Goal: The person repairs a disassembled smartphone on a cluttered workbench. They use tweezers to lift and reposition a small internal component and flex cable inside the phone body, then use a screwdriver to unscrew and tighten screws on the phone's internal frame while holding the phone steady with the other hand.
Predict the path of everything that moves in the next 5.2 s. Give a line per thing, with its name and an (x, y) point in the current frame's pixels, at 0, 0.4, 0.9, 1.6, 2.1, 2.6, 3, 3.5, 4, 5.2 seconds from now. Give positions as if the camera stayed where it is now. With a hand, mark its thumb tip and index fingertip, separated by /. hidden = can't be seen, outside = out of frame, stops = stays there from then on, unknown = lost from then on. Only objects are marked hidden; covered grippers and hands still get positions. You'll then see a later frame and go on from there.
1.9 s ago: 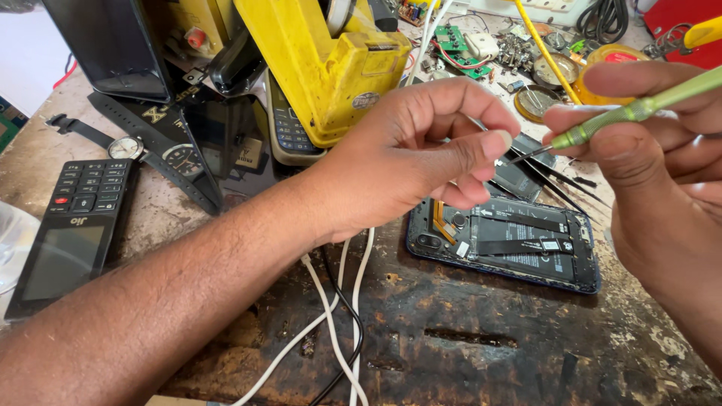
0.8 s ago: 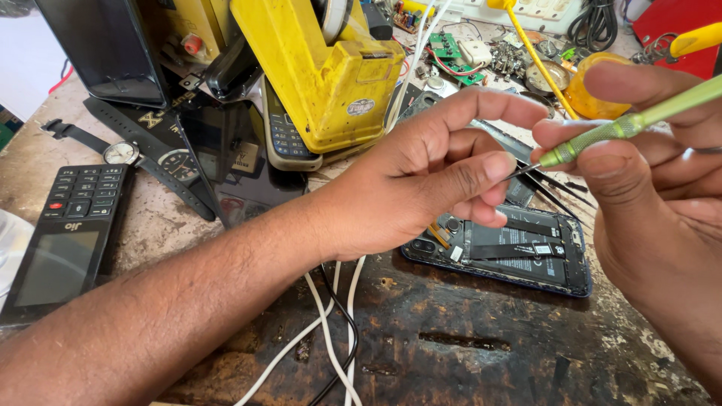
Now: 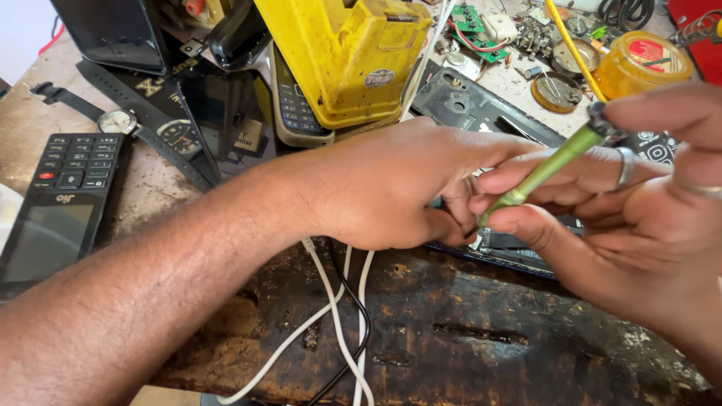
green precision screwdriver: (544, 171) (525, 188) (528, 190) (523, 214) (537, 197) (524, 199) (521, 201) (518, 203) (515, 210) (538, 134)
left hand: (452, 230)/(531, 164) (438, 214)/(501, 189) (438, 223)/(502, 192) (417, 248)/(455, 116) (412, 245)/(460, 116) (415, 249)/(465, 116) (413, 247)/(469, 117) (414, 252)/(471, 112) (420, 258)/(471, 108) (428, 296)/(485, 140)
right hand: (507, 222)/(503, 180) (498, 226)/(556, 136) (501, 228)/(573, 129) (512, 234)/(584, 151) (507, 236)/(551, 155) (504, 232)/(577, 148) (502, 239)/(521, 193) (514, 235)/(587, 167) (490, 234)/(602, 162) (517, 162)/(599, 83)

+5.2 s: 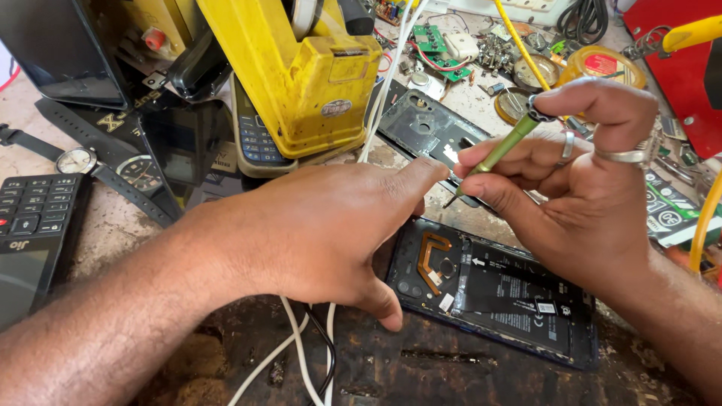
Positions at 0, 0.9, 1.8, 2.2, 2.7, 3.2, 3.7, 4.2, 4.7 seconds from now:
green precision screwdriver: (496, 153) (505, 164) (498, 176) (494, 184) (492, 178) (496, 187) stops
left hand: (397, 321)/(446, 162) (406, 205)/(443, 191) (403, 211)/(423, 209) (397, 227)/(428, 226) (400, 234)/(430, 235) (407, 236)/(425, 232) (430, 260)/(420, 235) (436, 265)/(425, 232) (430, 249)/(428, 236)
right hand: (480, 180)/(547, 105) (489, 194)/(570, 108) (478, 205)/(557, 122) (496, 207)/(535, 123) (482, 216)/(510, 161) (479, 220)/(500, 154) (471, 216)/(469, 186) (477, 221)/(535, 128) (472, 217)/(543, 127)

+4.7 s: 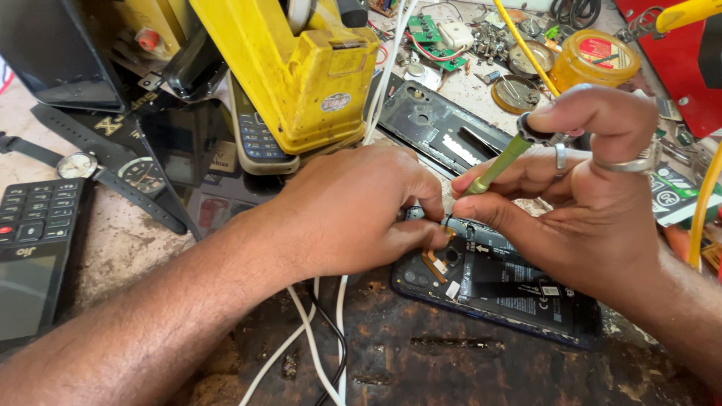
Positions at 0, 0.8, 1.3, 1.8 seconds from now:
green precision screwdriver: (493, 171) (548, 127) (549, 129) (504, 267)
left hand: (434, 238)/(431, 226) (423, 275)/(431, 230) (422, 255)/(429, 226) (419, 250)/(433, 233)
right hand: (474, 204)/(541, 113) (516, 171)/(589, 54) (514, 169)/(573, 54) (517, 270)/(472, 262)

